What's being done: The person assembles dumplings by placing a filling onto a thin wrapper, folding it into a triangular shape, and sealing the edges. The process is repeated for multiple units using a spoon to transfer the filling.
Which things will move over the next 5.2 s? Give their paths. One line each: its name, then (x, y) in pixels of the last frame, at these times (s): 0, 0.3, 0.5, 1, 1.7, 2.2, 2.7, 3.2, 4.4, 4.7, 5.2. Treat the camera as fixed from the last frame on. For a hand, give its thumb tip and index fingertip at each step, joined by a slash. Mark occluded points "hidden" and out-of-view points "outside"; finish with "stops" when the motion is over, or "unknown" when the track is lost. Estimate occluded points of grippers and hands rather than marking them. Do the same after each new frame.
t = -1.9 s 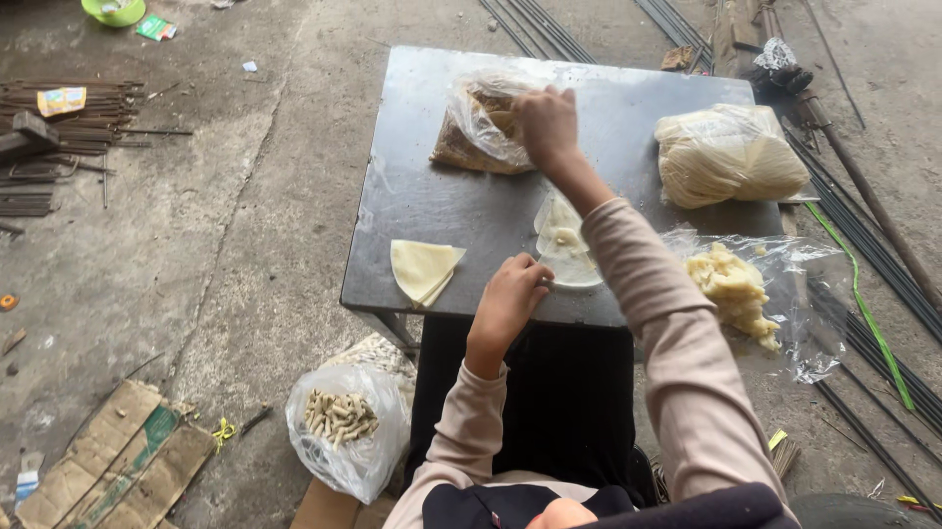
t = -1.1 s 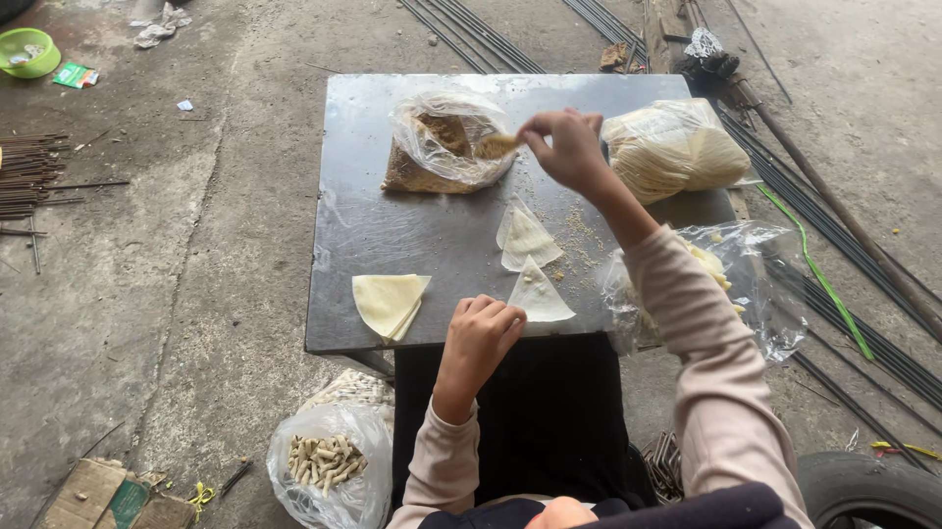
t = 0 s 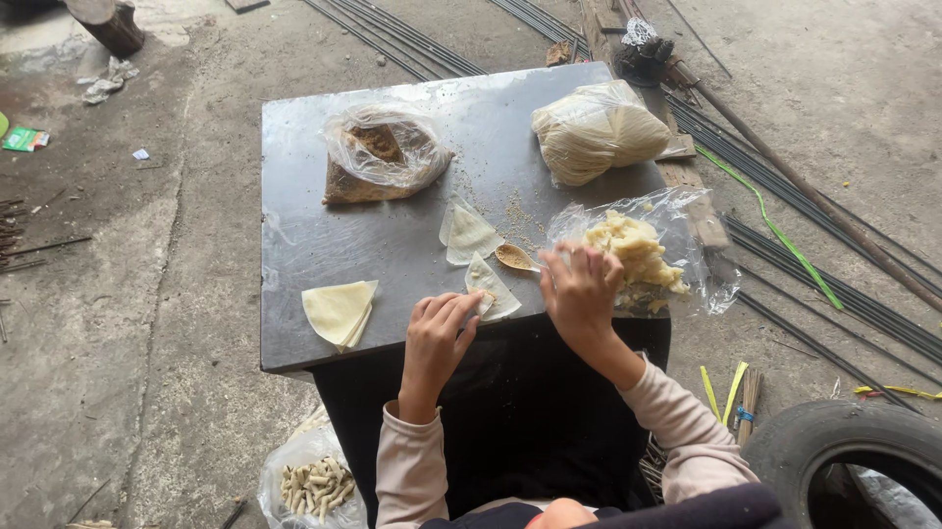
left hand: (477, 315)/(479, 292) (479, 318)/(481, 303) (479, 319)/(479, 305) (475, 283)/(470, 277) (483, 291)/(479, 284) (483, 299)/(481, 291) (484, 293)/(480, 285) (482, 290)/(478, 280) (481, 297)/(474, 284) (479, 298)/(472, 281) (485, 295)/(479, 273)
right hand: (542, 273)/(545, 256) (514, 318)/(511, 297) (504, 321)/(496, 292) (482, 285)/(487, 281) (492, 295)/(487, 279) (493, 302)/(490, 287) (494, 301)/(490, 282) (499, 294)/(488, 277) (499, 298)/(484, 278) (499, 294)/(483, 275) (512, 276)/(516, 258)

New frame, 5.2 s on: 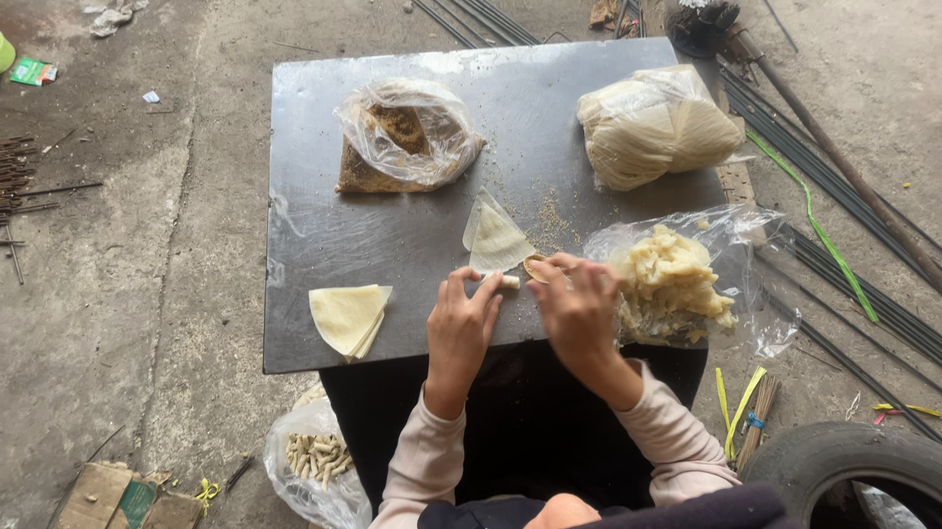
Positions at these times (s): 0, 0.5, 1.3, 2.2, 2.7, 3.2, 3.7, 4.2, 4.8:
small plastic spoon: (539, 269) (550, 285) (495, 186) (490, 170) (488, 163) (511, 295) (551, 273) (553, 256) (553, 256)
thin triangular wrapper: (499, 240) (499, 240) (499, 240) (497, 230) (494, 280) (493, 297) (494, 294) (490, 288) (485, 281)
left hand: (499, 301)/(495, 277) (349, 371)/(331, 357) (387, 384)/(378, 379) (489, 248)/(484, 241) (475, 300)/(472, 290) (471, 332)/(471, 314) (478, 320)/(479, 299) (483, 327)/(487, 309) (477, 298)/(474, 289)
right hand: (532, 283)/(538, 263) (572, 286)/(583, 279) (537, 171)/(531, 169) (430, 127)/(413, 132) (524, 146)/(508, 151) (541, 296)/(533, 284) (574, 278)/(569, 266) (516, 326)/(511, 302) (496, 298)/(499, 292)

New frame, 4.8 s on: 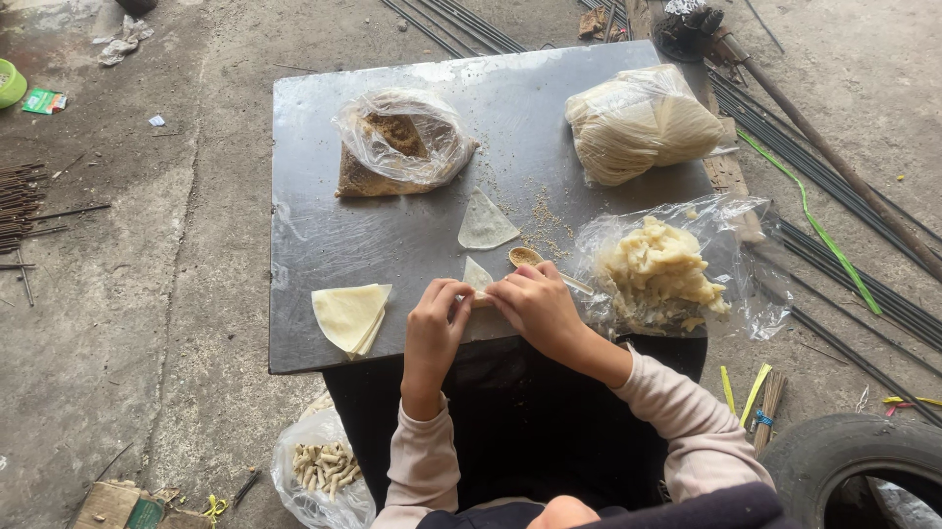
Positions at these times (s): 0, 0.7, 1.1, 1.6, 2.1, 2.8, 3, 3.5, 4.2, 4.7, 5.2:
small plastic spoon: (533, 262) (533, 262) (533, 262) (533, 262) (533, 262) (533, 262) (533, 262) (533, 262) (533, 262) (519, 281) (525, 280)
thin triangular wrapper: (478, 284) (474, 273) (472, 271) (471, 270) (471, 268) (477, 275) (475, 275) (471, 275) (477, 265) (273, 406) hidden
left hand: (471, 299)/(467, 290) (472, 297)/(468, 288) (468, 292)/(463, 284) (466, 290)/(461, 279) (467, 291)/(462, 277) (472, 293)/(465, 280) (471, 293)/(463, 276) (471, 294)/(462, 271) (467, 276)/(461, 258) (273, 423)/(263, 408) (263, 446)/(264, 452)
right hand: (489, 299)/(492, 292) (484, 293)/(478, 287) (484, 292)/(472, 280) (482, 287)/(472, 276) (486, 283)/(473, 271) (486, 289)/(480, 276) (492, 287)/(477, 269) (489, 282)/(477, 266) (499, 280)/(488, 255) (512, 279)/(505, 260) (505, 303)/(514, 277)

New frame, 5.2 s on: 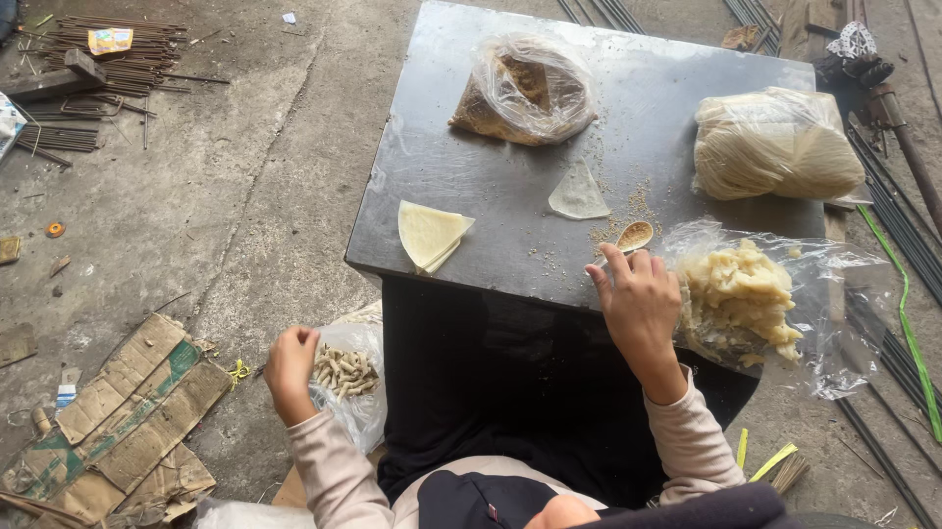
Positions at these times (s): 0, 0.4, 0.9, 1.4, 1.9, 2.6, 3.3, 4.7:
small plastic spoon: (626, 245) (629, 238) (652, 231) (622, 151) (625, 139) (630, 125) (604, 241) (551, 263)
thin triangular wrapper: (578, 195) (578, 195) (574, 192) (574, 191) (566, 201) (587, 193) (549, 242) (537, 255)
left hand: (316, 330)/(314, 336) (483, 256)/(478, 252) (538, 192)/(542, 186) (555, 190)/(551, 187) (560, 209)/(565, 191) (576, 184)/(574, 180) (530, 259)/(527, 254) (513, 266)/(511, 260)
right hand: (588, 268)/(604, 247) (604, 261)/(613, 256) (632, 255)/(644, 242) (651, 168)/(649, 159) (544, 70)/(537, 77) (659, 134)/(658, 125) (634, 262)/(636, 251) (590, 288)/(582, 274)

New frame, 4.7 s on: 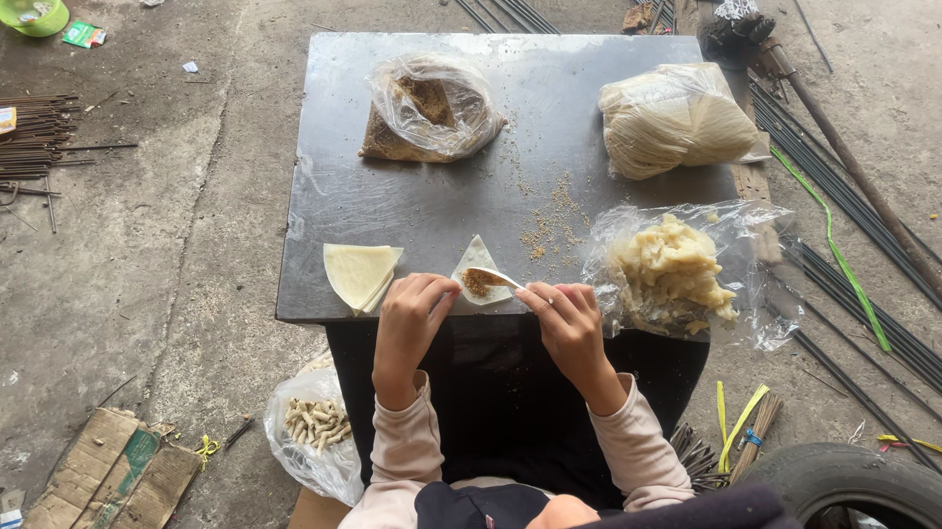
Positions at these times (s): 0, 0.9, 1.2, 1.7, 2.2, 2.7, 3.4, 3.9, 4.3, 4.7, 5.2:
small plastic spoon: (495, 281) (533, 262) (525, 263) stops
left hand: (456, 292)/(453, 287) (471, 300)/(470, 272) (468, 302)/(475, 287) (469, 304)/(473, 290) (471, 306)/(475, 294) (473, 303)/(471, 295) (470, 288)/(464, 277) (471, 288)/(469, 281) (470, 286)/(465, 278) (467, 281)/(462, 273) (466, 274)/(461, 264)
right hand: (534, 300)/(523, 289) (553, 278)/(553, 266) (523, 299)/(527, 288) (508, 303)/(507, 294) (510, 306)/(509, 295) (486, 302)/(479, 283) (480, 286)/(480, 279) (489, 293)/(477, 274) (484, 290)/(476, 270) (485, 286)/(474, 264) (486, 276)/(473, 256)

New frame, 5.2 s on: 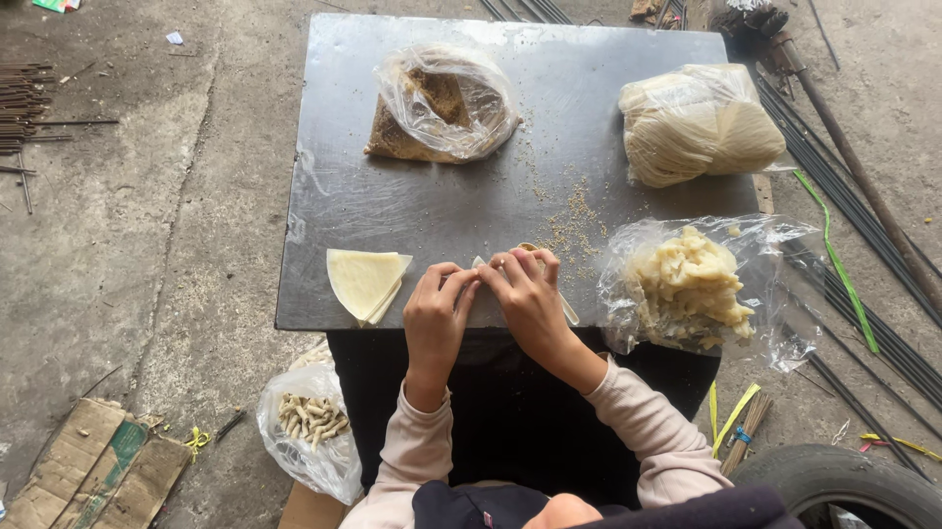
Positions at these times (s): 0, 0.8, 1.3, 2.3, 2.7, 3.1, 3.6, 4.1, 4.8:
small plastic spoon: (536, 259) (536, 259) (536, 259) (536, 259) (531, 274) (535, 278) (541, 239) stops
thin triangular wrapper: (478, 269) (483, 291) (487, 290) (492, 287) (450, 294) (268, 422) hidden hidden hidden
left hand: (477, 282)/(472, 272) (480, 298)/(473, 292) (486, 296)/(479, 287) (490, 299)/(487, 280) (439, 311)/(437, 294) (263, 423)/(262, 419) (394, 465)/(391, 465) (574, 401)/(572, 398) (482, 353)/(479, 361)
right hand: (497, 284)/(484, 263) (492, 299)/(488, 286) (499, 300)/(490, 282) (502, 300)/(498, 275) (533, 287)/(540, 260) (532, 298)/(550, 281) (564, 302)/(580, 299) (606, 380)/(613, 378) (581, 345)/(586, 340)

